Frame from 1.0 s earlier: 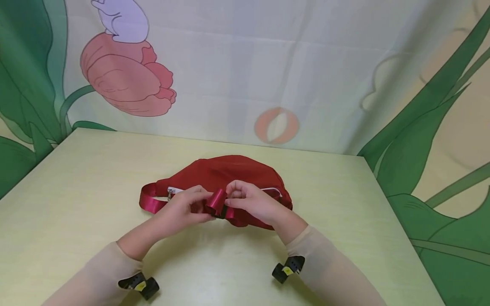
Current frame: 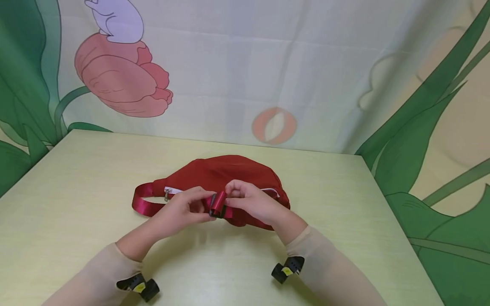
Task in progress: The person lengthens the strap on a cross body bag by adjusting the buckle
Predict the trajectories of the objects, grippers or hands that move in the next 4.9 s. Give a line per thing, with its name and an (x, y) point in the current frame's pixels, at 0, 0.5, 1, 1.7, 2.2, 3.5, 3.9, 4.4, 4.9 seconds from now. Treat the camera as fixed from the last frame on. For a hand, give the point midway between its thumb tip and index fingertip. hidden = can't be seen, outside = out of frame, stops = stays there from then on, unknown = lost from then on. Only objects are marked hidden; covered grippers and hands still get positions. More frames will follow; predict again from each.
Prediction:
left hand: (219, 205) (217, 203) (215, 203) (215, 205) (207, 204) (217, 200) (221, 203) stops

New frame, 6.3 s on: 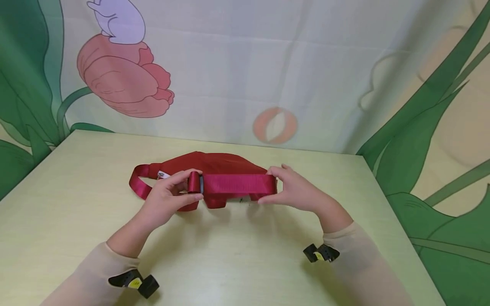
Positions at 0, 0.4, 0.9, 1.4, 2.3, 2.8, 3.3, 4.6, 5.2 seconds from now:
left hand: (206, 182) (193, 172) (178, 167) (215, 189) (226, 194) stops
right hand: (261, 189) (283, 164) (299, 160) (290, 145) (281, 172) (233, 198) stops

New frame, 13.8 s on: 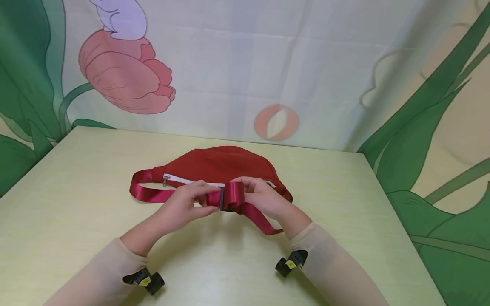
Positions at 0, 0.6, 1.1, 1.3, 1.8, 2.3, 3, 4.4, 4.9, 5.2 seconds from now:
left hand: (222, 198) (225, 196) (227, 196) (228, 197) (227, 194) (226, 197) (224, 199) (220, 191) (236, 197) (233, 195)
right hand: (231, 187) (231, 185) (235, 186) (236, 187) (237, 184) (239, 187) (239, 189) (243, 189) (245, 195) (242, 195)

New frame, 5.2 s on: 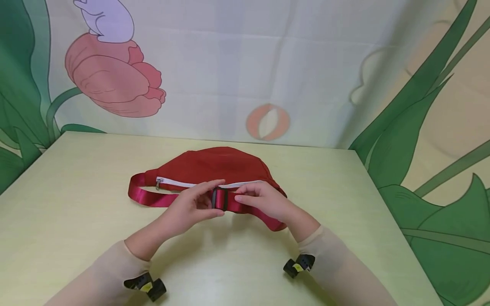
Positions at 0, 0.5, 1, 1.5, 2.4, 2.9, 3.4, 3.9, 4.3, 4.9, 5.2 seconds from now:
left hand: (227, 196) (226, 195) (225, 196) (225, 196) (227, 194) (225, 188) (229, 186) (232, 187) (235, 187) (229, 172) (231, 177)
right hand: (235, 195) (231, 194) (231, 195) (231, 196) (232, 194) (237, 189) (239, 185) (239, 184) (241, 183) (250, 188) (245, 185)

